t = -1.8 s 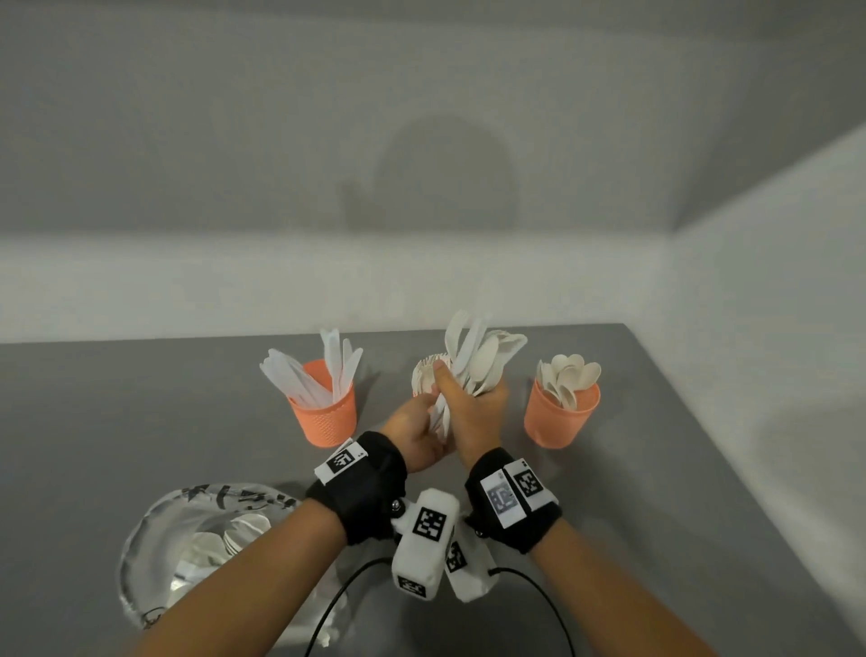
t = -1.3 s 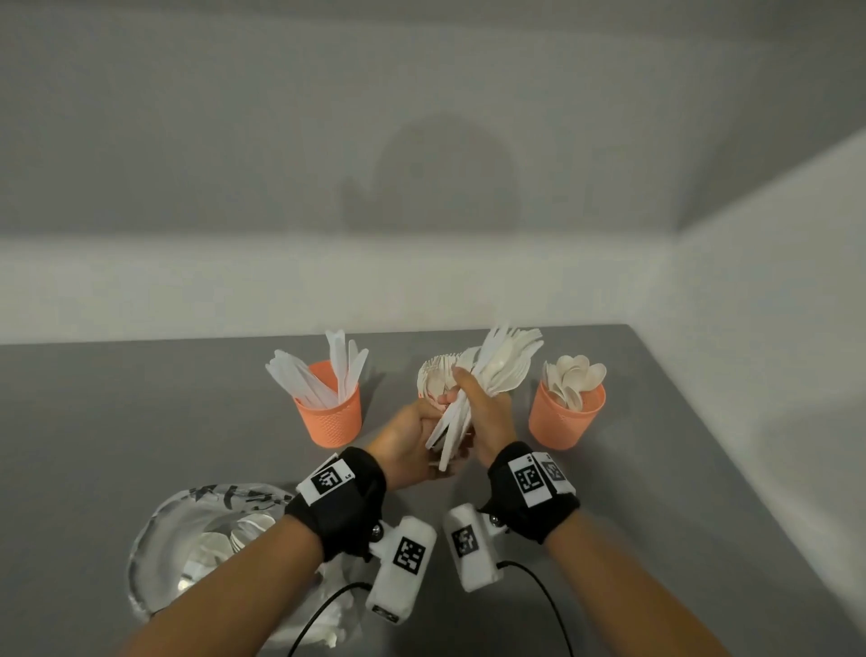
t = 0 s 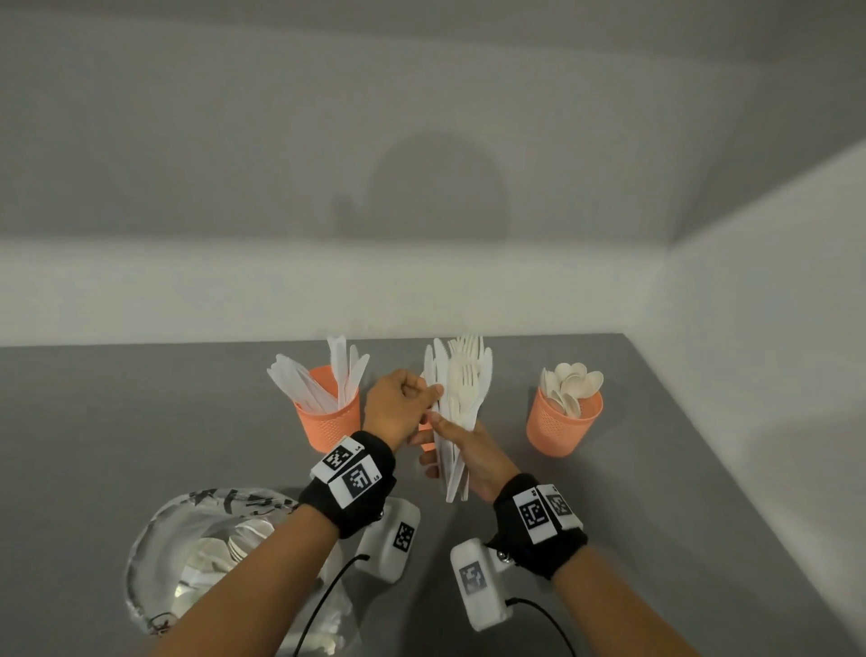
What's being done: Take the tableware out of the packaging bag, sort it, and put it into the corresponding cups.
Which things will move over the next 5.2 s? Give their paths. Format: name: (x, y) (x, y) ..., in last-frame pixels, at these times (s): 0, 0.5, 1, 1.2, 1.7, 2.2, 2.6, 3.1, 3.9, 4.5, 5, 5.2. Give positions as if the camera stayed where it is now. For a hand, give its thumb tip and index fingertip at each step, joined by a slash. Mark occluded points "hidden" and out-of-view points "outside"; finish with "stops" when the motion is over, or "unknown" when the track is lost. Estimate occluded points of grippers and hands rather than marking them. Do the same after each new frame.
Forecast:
bunch of mixed white plastic cutlery: (459, 406) (470, 411) (462, 413) (464, 413) (436, 395) (435, 415) (448, 408) (447, 408) (443, 403) (440, 404) (423, 417) (419, 415)
small bunch of white plastic knives: hidden (393, 366) (398, 381) (378, 381) (413, 388) (404, 402) (388, 404) (392, 398) (291, 310) (330, 356) hidden hidden
left hand: (438, 384)/(427, 389) (418, 375)/(420, 385) (408, 378)/(414, 385) (389, 358)/(400, 371) (470, 397)/(448, 384) (451, 401)/(451, 407) (425, 365)/(422, 389) (414, 371)/(413, 380) (310, 288)/(316, 331) (345, 343)/(345, 349) (442, 384)/(453, 394) (435, 392)/(438, 397)
right hand: (428, 410)/(416, 407) (438, 414)/(429, 412) (438, 406)/(420, 414) (430, 417)/(426, 416) (434, 424)/(432, 406) (406, 431)/(401, 422) (423, 409)/(425, 411) (430, 395)/(421, 415) (429, 391)/(423, 416) (427, 394)/(424, 419) (406, 413)/(410, 440) (402, 435)/(397, 449)

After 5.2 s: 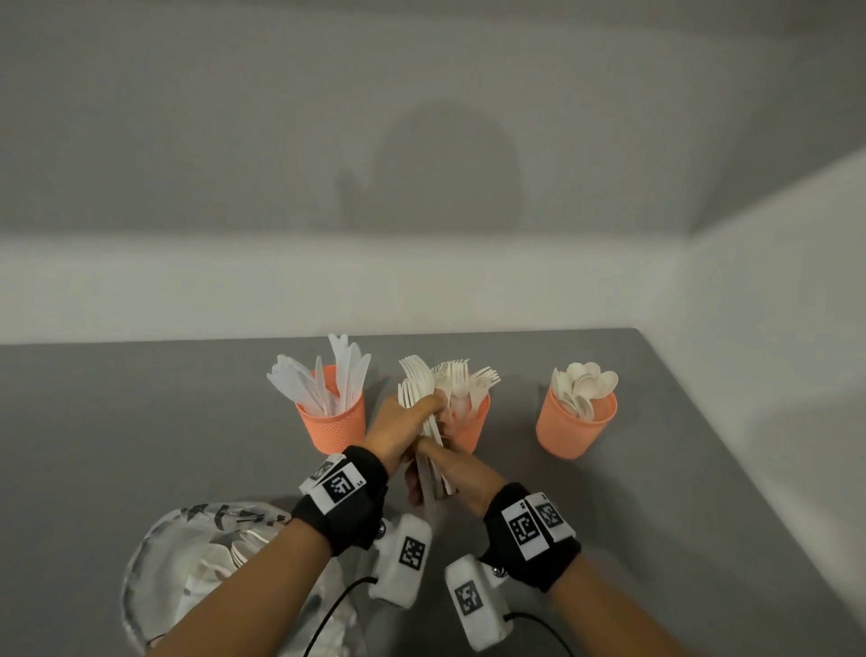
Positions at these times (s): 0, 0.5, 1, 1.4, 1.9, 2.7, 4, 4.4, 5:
bunch of mixed white plastic cutlery: (425, 420) (457, 420) (458, 420) (468, 414) (471, 400) (465, 404) (451, 422) (489, 429) hidden
small bunch of white plastic forks: hidden hidden hidden (405, 410) (435, 399) (429, 406) (420, 394) (443, 417) (443, 334)
white plastic spoon: hidden hidden hidden hidden hidden hidden hidden (491, 420) (665, 345)
left hand: (441, 396)/(444, 401) (453, 378)/(455, 399) (423, 383)/(425, 386) (401, 387)/(401, 386) (457, 395)/(461, 399) (444, 387)/(462, 390) (437, 366)/(438, 387) (480, 399)/(478, 406) (439, 310)/(440, 305)
right hand: (407, 442)/(402, 457) (445, 399)/(438, 435) (441, 403)/(424, 424) (449, 409)/(442, 411) (454, 409)/(466, 395) (432, 423)/(461, 390) (437, 407)/(424, 399) (477, 403)/(462, 425) (639, 357)/(633, 344)

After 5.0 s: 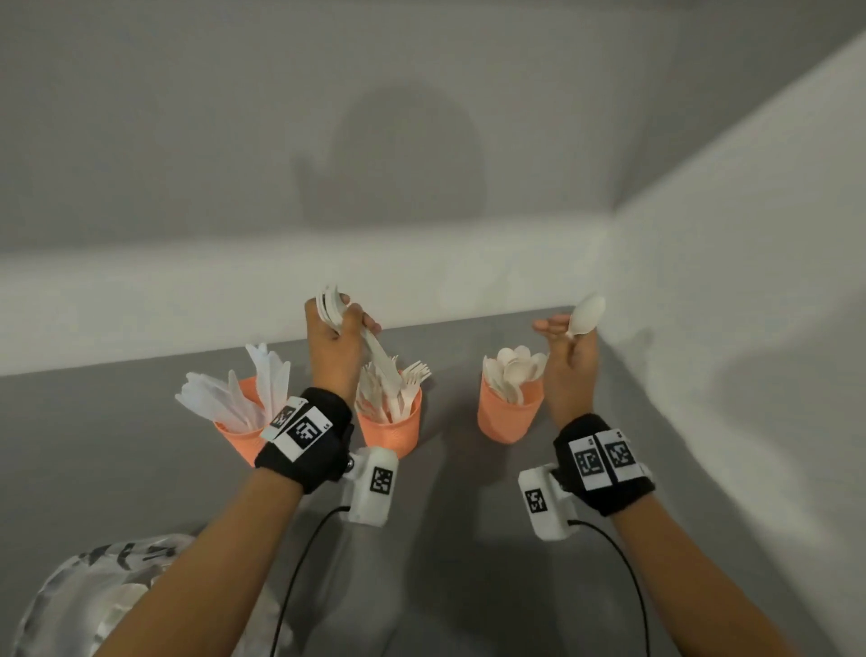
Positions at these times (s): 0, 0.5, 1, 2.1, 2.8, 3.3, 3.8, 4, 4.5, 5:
printed plastic packaging bag: (115, 599) (115, 599) (115, 599) (115, 599) (193, 586) (174, 604) (161, 631) outside stops
small bunch of white plastic forks: (357, 335) (385, 354) (390, 377) hidden hidden hidden hidden hidden hidden hidden
white plastic spoon: (579, 325) (556, 363) hidden hidden hidden hidden hidden hidden hidden hidden
bunch of mixed white plastic cutlery: hidden hidden hidden hidden (182, 582) (183, 577) (161, 543) (212, 499) (386, 433) (440, 410)
left hand: (352, 310)/(350, 305) (399, 345)/(393, 341) (412, 375)/(415, 354) (187, 464)/(194, 443) (100, 593)/(150, 530) (78, 600)/(122, 546) (84, 560)/(105, 555) (74, 501)/(99, 494) (329, 470)/(371, 502) (410, 469)/(431, 479)
right hand: (557, 338)/(549, 326) (524, 361)/(533, 353) (510, 366)/(501, 340) (226, 502)/(210, 503) (185, 632)/(215, 573) (177, 635)/(210, 575) (163, 599)/(158, 589) (185, 521)/(179, 515) (348, 392)/(368, 413) (392, 409)/(407, 424)

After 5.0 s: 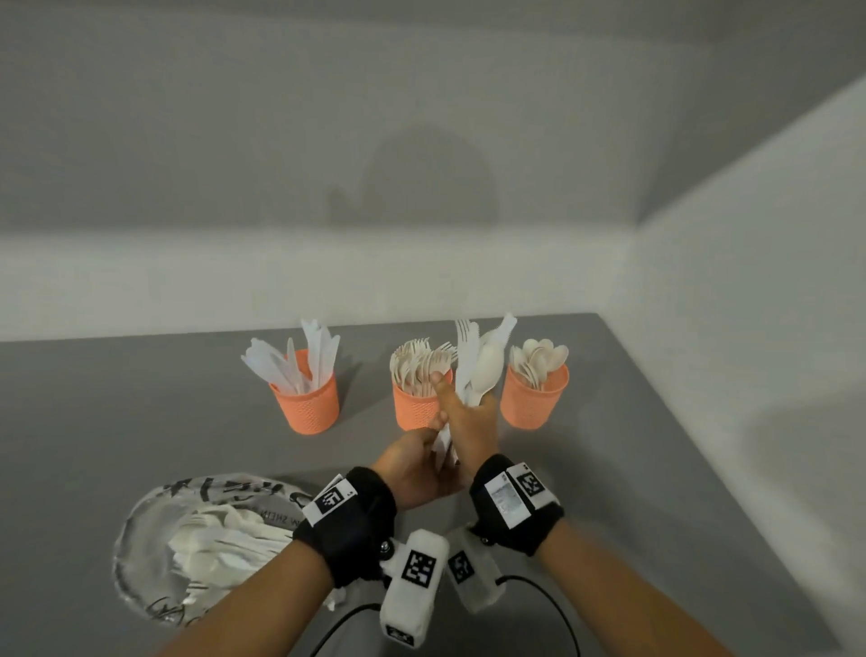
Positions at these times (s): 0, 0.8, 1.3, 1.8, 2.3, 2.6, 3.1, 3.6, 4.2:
bunch of mixed white plastic cutlery: (472, 379) (426, 385) (440, 402) (436, 401) (425, 397) (426, 394) (423, 391) (417, 385) (412, 382)
small bunch of white plastic knives: hidden hidden hidden (401, 368) (383, 363) (389, 371) (364, 393) (260, 286) (302, 348)
left hand: (442, 431)/(462, 438) (454, 388)/(447, 394) (410, 345)/(418, 358) (398, 347)/(411, 359) (381, 346)/(376, 366) (393, 362)/(408, 378) (348, 366)/(356, 356) (272, 251)/(268, 287) (329, 321)/(322, 337)
right hand: (431, 375)/(443, 390) (419, 435)/(414, 439) (427, 386)/(408, 403) (413, 402)/(408, 410) (406, 403)/(411, 389) (411, 390)/(407, 382) (404, 397)/(394, 397) (398, 377)/(405, 401) (394, 377)/(398, 397)

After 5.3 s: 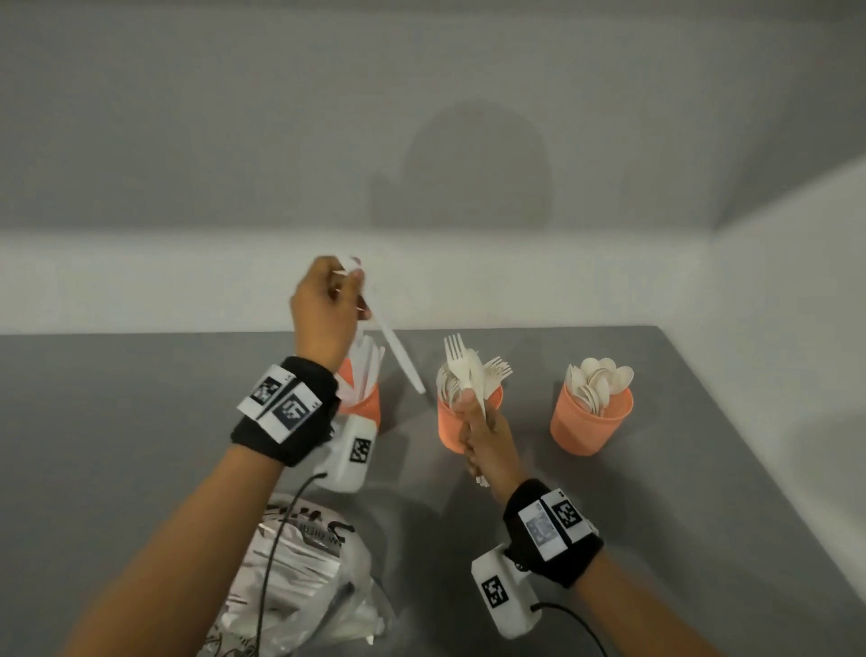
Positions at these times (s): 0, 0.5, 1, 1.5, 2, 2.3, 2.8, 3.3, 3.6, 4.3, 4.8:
bunch of mixed white plastic cutlery: (471, 402) (464, 398) (461, 402) (457, 407) (483, 411) (483, 414) (481, 424) (519, 466) (622, 416) (666, 361) (614, 384)
white plastic knife: (384, 328) (343, 367) (339, 374) hidden hidden hidden hidden hidden hidden hidden hidden
small bunch of white plastic forks: hidden hidden hidden hidden (408, 393) (438, 386) (427, 397) (484, 398) (488, 427) (490, 361) (490, 377)
left hand: (354, 272)/(355, 274) (323, 322)/(322, 303) (328, 354)/(337, 354) (451, 365)/(450, 380) (418, 358)/(412, 357) (463, 367)/(468, 394) (468, 362)/(460, 385) (515, 404)/(507, 411) (496, 385)/(505, 399) (506, 324)/(497, 364) (505, 365)/(488, 373)
right hand: (466, 385)/(456, 404) (465, 394)/(456, 406) (462, 387)/(444, 398) (458, 388)/(439, 403) (473, 397)/(456, 397) (472, 396)/(445, 401) (476, 400)/(452, 418) (502, 433)/(486, 439) (613, 408)/(615, 409) (659, 362)/(652, 355) (614, 381)/(604, 366)

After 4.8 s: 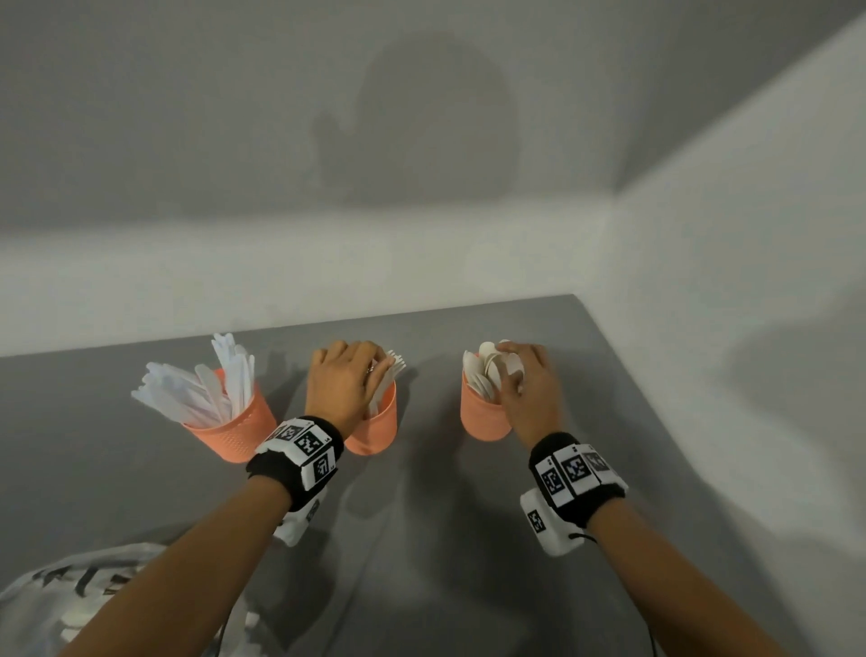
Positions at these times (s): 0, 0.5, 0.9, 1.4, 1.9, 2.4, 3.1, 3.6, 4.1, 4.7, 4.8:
printed plastic packaging bag: (101, 603) (101, 603) (101, 603) (101, 603) (126, 632) (119, 624) (158, 605) (153, 608) (122, 631) (53, 650) (53, 650)
bunch of mixed white plastic cutlery: hidden hidden hidden hidden (128, 602) (138, 582) (163, 588) (167, 570) (122, 553) (309, 386) (324, 383)
left hand: (388, 362)/(375, 371) (404, 376)/(377, 334) (349, 331)/(333, 304) (66, 524)/(57, 543) (28, 637)/(88, 580) (13, 612)/(72, 564) (43, 572)/(80, 550) (32, 583)/(76, 554) (29, 575)/(47, 575) (231, 430)/(278, 452) (265, 424)/(325, 449)
right hand: (507, 366)/(497, 351) (491, 361)/(510, 329) (439, 346)/(452, 322) (107, 615)/(108, 604) outside/(155, 565) outside/(166, 578) (170, 633)/(202, 581) (163, 629)/(197, 559) (106, 592)/(117, 570) (291, 349)/(282, 371) (302, 352)/(294, 369)

